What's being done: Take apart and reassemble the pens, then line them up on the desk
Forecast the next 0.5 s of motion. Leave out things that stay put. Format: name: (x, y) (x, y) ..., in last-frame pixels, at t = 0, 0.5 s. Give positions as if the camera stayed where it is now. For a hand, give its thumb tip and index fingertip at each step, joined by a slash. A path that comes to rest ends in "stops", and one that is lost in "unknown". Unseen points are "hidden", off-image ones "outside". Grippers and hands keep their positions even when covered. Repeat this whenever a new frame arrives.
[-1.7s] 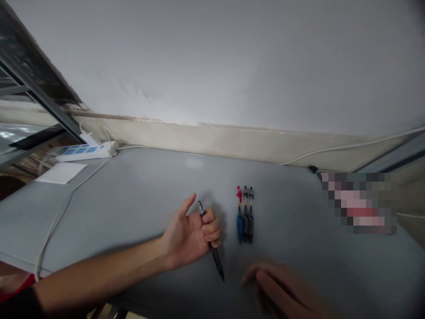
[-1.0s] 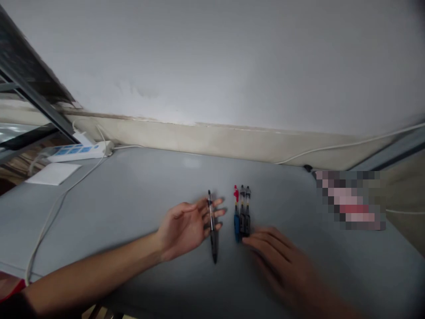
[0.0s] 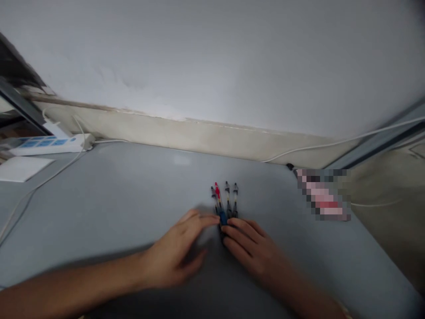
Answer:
left hand: (205, 252)/(223, 221) (211, 262)/(227, 236)

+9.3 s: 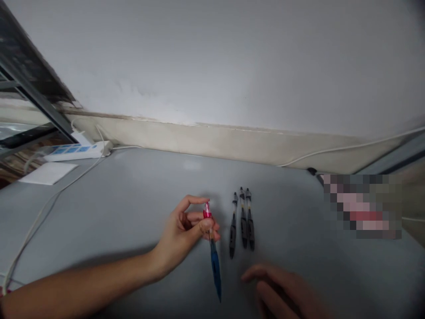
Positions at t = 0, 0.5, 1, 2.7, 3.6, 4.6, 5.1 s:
blue pen with red clip: (213, 251) (210, 238) (226, 220) stops
black gel pen: (243, 218) (243, 218) (243, 218) hidden (240, 270) (245, 275) (239, 278)
left hand: (216, 217)/(209, 205) (217, 213)/(210, 193) (217, 231)/(212, 185) (221, 286)/(227, 233) (213, 256)/(207, 267) (209, 258)/(207, 265) (209, 256)/(205, 263)

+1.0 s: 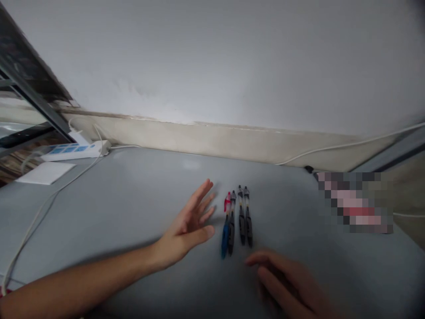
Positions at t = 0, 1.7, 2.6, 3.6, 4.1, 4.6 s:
black gel pen: (242, 215) hidden (237, 266) (242, 269) (236, 273) (236, 278)
left hand: (215, 228)/(211, 183) (219, 282)/(225, 230) (211, 252)/(206, 263) (208, 255)/(206, 262) (207, 253)/(204, 260) (208, 253)/(202, 261)

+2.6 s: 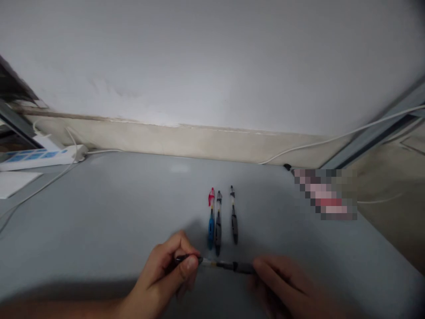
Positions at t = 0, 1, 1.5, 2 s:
black gel pen: (222, 265) (227, 268) (221, 273) (220, 277)
right hand: (247, 253)/(257, 301) (274, 232)/(265, 235) (308, 185)/(310, 175) (298, 182)/(300, 173)

